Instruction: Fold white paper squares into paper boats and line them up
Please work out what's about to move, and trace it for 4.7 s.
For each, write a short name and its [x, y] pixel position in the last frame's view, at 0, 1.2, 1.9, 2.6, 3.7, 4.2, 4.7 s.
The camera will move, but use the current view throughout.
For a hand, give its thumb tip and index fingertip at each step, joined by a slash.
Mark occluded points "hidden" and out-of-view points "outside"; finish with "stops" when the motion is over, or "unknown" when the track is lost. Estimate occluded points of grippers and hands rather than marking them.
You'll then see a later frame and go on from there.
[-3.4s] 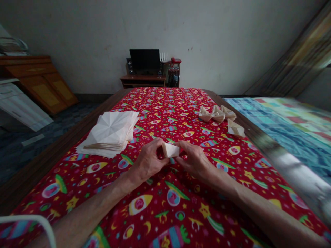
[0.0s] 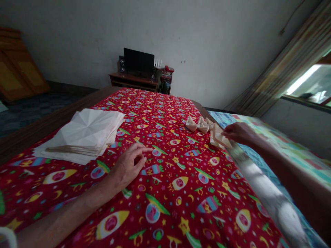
left hand: [147, 156]/[153, 152] [147, 158]/[153, 158] stops

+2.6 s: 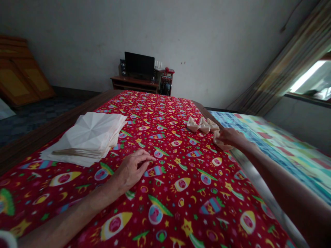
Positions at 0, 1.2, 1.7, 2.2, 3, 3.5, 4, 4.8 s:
creased white paper square: [90, 130] [90, 130] [90, 130] [90, 130] [90, 130] [92, 131] [116, 138] [156, 149]
right hand: [218, 138]/[221, 138] [180, 160]/[184, 166] [179, 160]/[184, 167] [179, 160]/[185, 167] [179, 160]/[185, 166] [179, 161]/[185, 167] [179, 160]/[185, 167] [176, 164]/[171, 155]

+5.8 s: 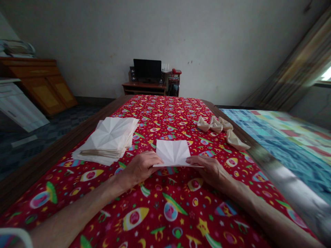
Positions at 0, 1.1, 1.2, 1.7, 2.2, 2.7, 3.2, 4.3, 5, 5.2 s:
left hand: [163, 167]/[164, 167] [158, 155]/[161, 145] [159, 155]/[162, 148] [169, 164]/[179, 159] [173, 170]/[181, 162] [173, 171]/[180, 162] [165, 172]/[174, 166] [176, 161]/[174, 147] [166, 168]/[169, 154] [160, 171]/[164, 157]
right hand: [194, 165]/[189, 164] [189, 151]/[193, 159] [189, 151]/[192, 159] [188, 152]/[192, 158] [189, 151]/[189, 149] [175, 183]/[172, 158] [188, 186]/[183, 162] [182, 159]/[180, 147] [181, 175]/[172, 161] [184, 174]/[176, 164]

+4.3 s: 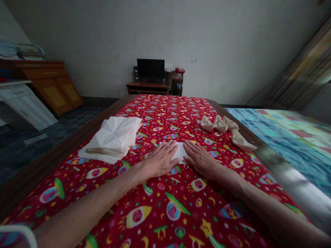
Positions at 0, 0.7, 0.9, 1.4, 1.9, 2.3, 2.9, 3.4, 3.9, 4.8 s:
creased white paper square: [179, 152] [175, 152] [176, 153] [177, 150] [172, 154] [174, 163] [173, 152] stops
left hand: [179, 160]/[177, 147] [168, 168]/[172, 154] [162, 170]/[167, 156] [168, 165]/[167, 156] [161, 156]/[170, 150] [162, 167]/[169, 168] [161, 157]/[163, 140] [164, 159]/[169, 157] [170, 175]/[177, 164] [178, 173]/[181, 164]
right hand: [185, 159]/[183, 147] [184, 175]/[175, 161] [188, 174]/[179, 164] [176, 168]/[172, 167] [183, 163]/[176, 163] [189, 169]/[183, 168] [185, 157]/[185, 162] [184, 154]/[184, 155] [183, 154]/[185, 159] [183, 153]/[185, 158]

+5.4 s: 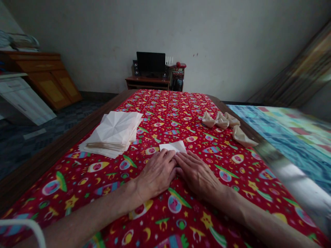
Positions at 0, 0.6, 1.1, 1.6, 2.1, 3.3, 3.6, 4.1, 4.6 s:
creased white paper square: [173, 147] [173, 151] [173, 151] [173, 152] [174, 151] [183, 136] [180, 146] [179, 150] [179, 150]
left hand: [178, 168]/[178, 163] [163, 170]/[167, 163] [173, 165]/[174, 151] [165, 172]/[168, 156] [170, 154]/[168, 148] [168, 148]/[165, 126] [169, 156]/[177, 146] [175, 164]/[172, 167] [172, 157]/[169, 162]
right hand: [179, 169]/[174, 161] [190, 174]/[184, 159] [177, 162]/[174, 150] [187, 173]/[182, 156] unknown

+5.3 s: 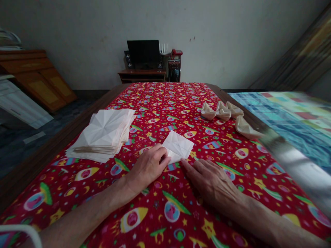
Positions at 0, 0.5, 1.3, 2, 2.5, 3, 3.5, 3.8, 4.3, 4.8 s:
creased white paper square: [176, 147] [176, 147] [177, 146] [177, 148] [174, 146] [175, 148] [174, 148] [174, 148] [176, 149] [175, 154]
left hand: [168, 157]/[164, 161] [168, 155]/[165, 159] [167, 155]/[164, 159] [172, 158]/[176, 155] [181, 178]/[186, 159] [165, 174]/[173, 162] [155, 176]/[162, 167] [166, 170]/[169, 167] [160, 156]/[167, 156] [160, 164]/[172, 160]
right hand: [191, 177]/[182, 162] [190, 176]/[181, 163] [190, 175]/[183, 163] [190, 173]/[187, 170] [191, 172]/[188, 172] [191, 171]/[188, 171] [191, 171]/[189, 172] [190, 150]/[190, 149] [192, 154]/[186, 145] [187, 184]/[178, 171]

